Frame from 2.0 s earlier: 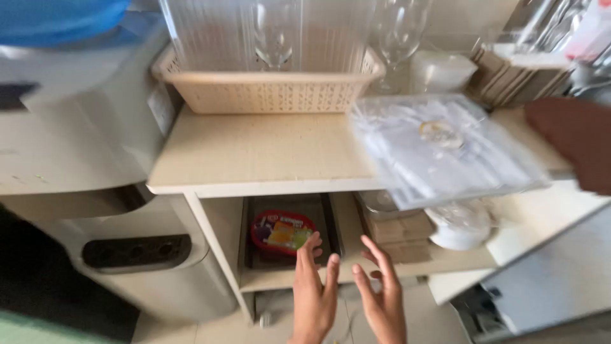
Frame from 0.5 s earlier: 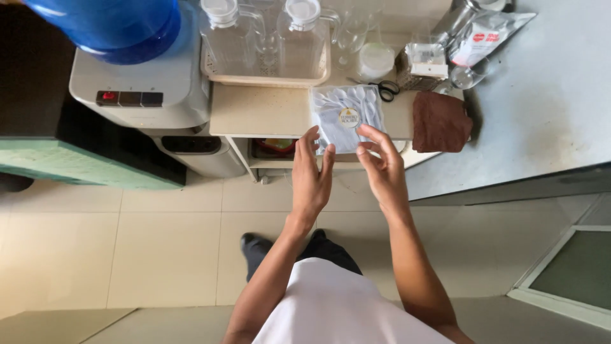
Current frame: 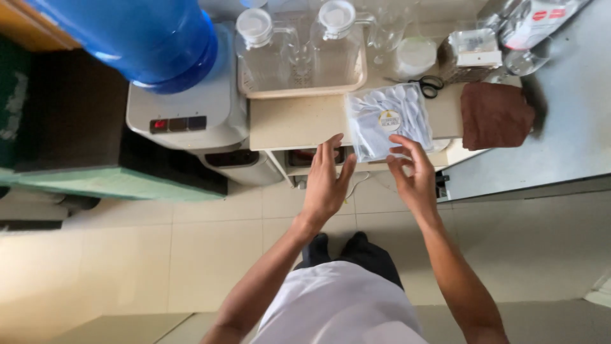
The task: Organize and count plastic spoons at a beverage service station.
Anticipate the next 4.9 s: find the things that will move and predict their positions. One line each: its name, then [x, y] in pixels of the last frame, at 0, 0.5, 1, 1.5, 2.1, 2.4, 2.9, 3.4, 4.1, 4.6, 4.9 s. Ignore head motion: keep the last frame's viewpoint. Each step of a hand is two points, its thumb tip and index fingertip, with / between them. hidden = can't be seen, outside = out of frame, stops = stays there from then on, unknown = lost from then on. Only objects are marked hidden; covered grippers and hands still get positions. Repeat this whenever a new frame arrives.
clear plastic cutlery box: [388, 123] [388, 123] [389, 125] [387, 130] [397, 116] stops
clear Ferrero Rocher lid: [388, 120] [388, 120] [390, 123] [388, 128] [398, 112] [398, 109] [401, 105] [411, 102] [424, 102] [339, 144] [319, 144]
pack of white plastic cutlery: [372, 132] [372, 132] [376, 135] [373, 141] [381, 126] [382, 123] stops
left hand: [355, 158]/[339, 136] [359, 130]/[353, 117] [363, 134]/[353, 129] [367, 135]/[350, 130] [371, 120]/[360, 113] [374, 117]/[362, 111] [376, 114]/[367, 108] [389, 114]/[377, 108] [382, 109]/[381, 107] [290, 149]/[292, 139] [275, 165]/[283, 158]
right hand: [388, 158]/[392, 138] [422, 131]/[431, 113] [414, 133]/[432, 118] [412, 136]/[424, 130] [421, 120]/[436, 112] [423, 113]/[437, 105] [426, 108]/[440, 98] [452, 99]/[455, 95] [469, 102]/[475, 90] [384, 120]/[382, 110] [358, 127]/[354, 120]

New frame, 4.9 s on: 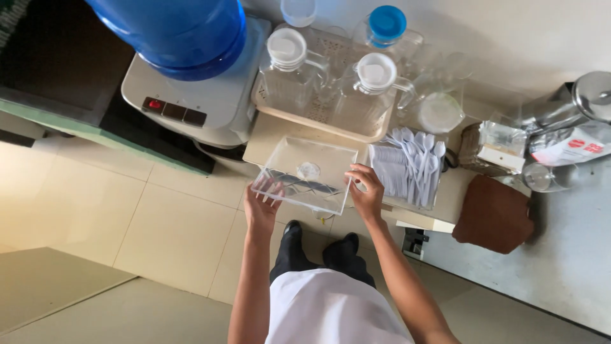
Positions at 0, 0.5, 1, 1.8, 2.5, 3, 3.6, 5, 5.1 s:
clear Ferrero Rocher lid: [306, 175] [292, 164] [287, 160] [308, 152] stops
left hand: [251, 183]/[264, 177] [250, 181]/[253, 172] [248, 170]/[248, 163] [312, 170]/[310, 156] [397, 185]/[389, 161] [386, 180]/[395, 159] [386, 174]/[378, 155] [396, 176]/[399, 172] [403, 180]/[404, 176]
right hand: [350, 179]/[347, 171] [331, 171]/[329, 156] [321, 170]/[328, 146] [356, 176]/[372, 155] [430, 188]/[443, 172] [430, 182]/[441, 165] [428, 180]/[438, 163] [422, 188]/[424, 171] [423, 188]/[425, 171]

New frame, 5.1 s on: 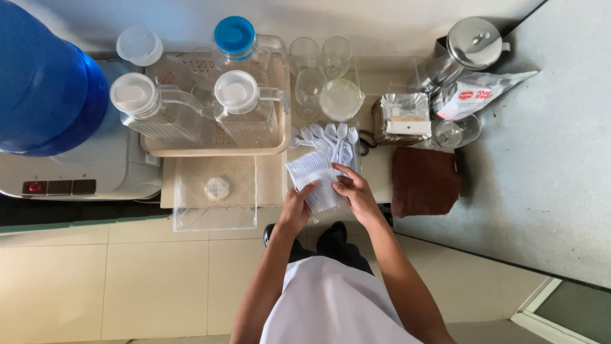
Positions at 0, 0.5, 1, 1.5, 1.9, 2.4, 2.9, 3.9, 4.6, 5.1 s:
pack of white plastic cutlery: [316, 181] [303, 168] [314, 169] [331, 171] [360, 176] [371, 179] [364, 172] [345, 165] [328, 158] [315, 152]
brown towel: [425, 182] [425, 182] [426, 178] [426, 176] [425, 178] [419, 179] [417, 182] [382, 135] [326, 154] [337, 130]
left hand: [314, 183]/[316, 176] [293, 169]/[297, 163] [308, 170]/[311, 160] [327, 172]/[331, 163] [362, 176]/[368, 169] [380, 179]/[386, 177] [368, 170]/[378, 171] [338, 157]/[343, 148] [318, 151]/[330, 139] [323, 157]/[339, 147]
right hand: [333, 185]/[332, 165] [369, 171]/[369, 161] [387, 186]/[406, 169] [397, 184]/[409, 169] [398, 188]/[412, 173] [397, 192]/[419, 177] [421, 195]/[448, 180] [398, 135]/[372, 121] [324, 179]/[329, 147] [338, 142]/[347, 113]

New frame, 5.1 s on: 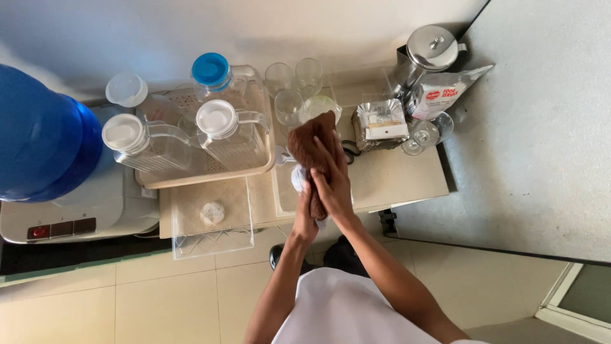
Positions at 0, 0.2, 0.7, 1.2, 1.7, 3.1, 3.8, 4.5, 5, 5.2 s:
pack of white plastic cutlery: [299, 178] [291, 156] [323, 169] [304, 159] [318, 182] [191, 213] [198, 211] stops
brown towel: [314, 156] [311, 178] [344, 138] [320, 168] [343, 140] [213, 213] [208, 212] [265, 202] [358, 185] [372, 178]
left hand: [303, 183]/[319, 171] [282, 168]/[303, 155] [302, 162]/[307, 161] [301, 162]/[290, 146] [315, 180]/[317, 172] [173, 225]/[144, 219] [201, 229]/[184, 214] [247, 222]/[236, 208] [310, 193]/[311, 191] [317, 185]/[315, 182]
right hand: [313, 168]/[318, 140] [308, 201]/[310, 172] [355, 141]/[338, 138] [319, 176]/[325, 151] [348, 144]/[346, 134] [219, 209]/[216, 198] [213, 208]/[211, 195] [274, 202]/[268, 189] [374, 185]/[357, 172] [391, 177]/[372, 165]

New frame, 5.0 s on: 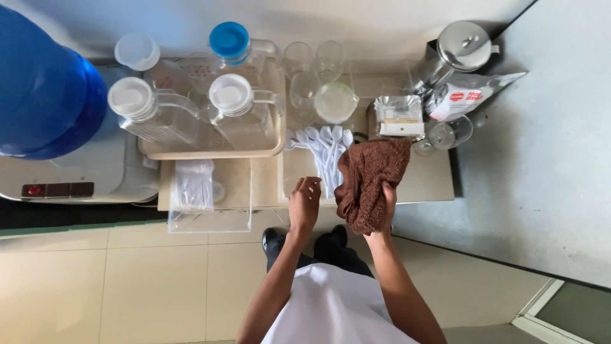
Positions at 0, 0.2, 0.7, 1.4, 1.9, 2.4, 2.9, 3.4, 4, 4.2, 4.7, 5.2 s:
brown towel: [370, 182] [386, 177] [391, 174] [359, 182] [338, 173] [347, 169] [357, 175] [347, 174] [343, 165] [342, 172] [334, 179] [336, 177]
white plastic spoon: hidden hidden hidden [341, 166] [338, 174] [335, 183] [325, 165] [333, 164] [335, 177] hidden hidden hidden
left hand: [318, 183]/[319, 180] [326, 175]/[325, 171] [341, 163]/[336, 161] [331, 184]/[334, 174] [320, 182]/[318, 178] [326, 186]/[327, 179] [324, 176]/[323, 177] [331, 173]/[334, 180] [331, 175]/[334, 163] [321, 175]/[323, 157] [321, 177]/[322, 151] [327, 182]/[329, 150]
right hand: [389, 185]/[371, 168] [407, 179]/[387, 163] [412, 174]/[392, 158] [362, 184]/[373, 161] [341, 185]/[335, 162] [351, 177]/[348, 154] [360, 177]/[373, 151] [343, 169]/[355, 156] [345, 175]/[342, 147] [346, 178]/[327, 168] [337, 195]/[327, 169] [339, 187]/[336, 159]

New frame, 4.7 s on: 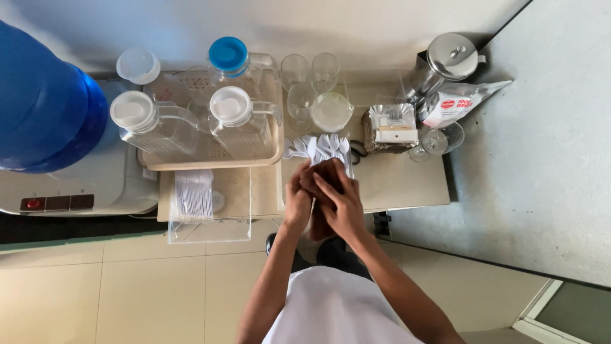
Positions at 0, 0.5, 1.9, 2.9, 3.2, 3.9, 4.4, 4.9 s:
brown towel: [323, 186] [324, 185] [321, 195] [278, 199] [255, 203] [245, 207] [248, 209] [251, 204]
white plastic spoon: hidden hidden [293, 161] [244, 193] [217, 201] [204, 198] [207, 197] [201, 196]
left hand: [311, 186]/[311, 160] [317, 190]/[317, 159] [289, 166]/[301, 152] [250, 203]/[245, 194] [225, 209]/[223, 202] [222, 206]/[201, 196] [231, 218]/[213, 205] [232, 195]/[234, 185]
right hand: [327, 202]/[315, 177] [327, 194]/[324, 167] [318, 201]/[305, 181] [278, 193]/[263, 178] [256, 195]/[238, 182] [246, 202]/[230, 186] [248, 203]/[232, 189] [252, 201]/[239, 180]

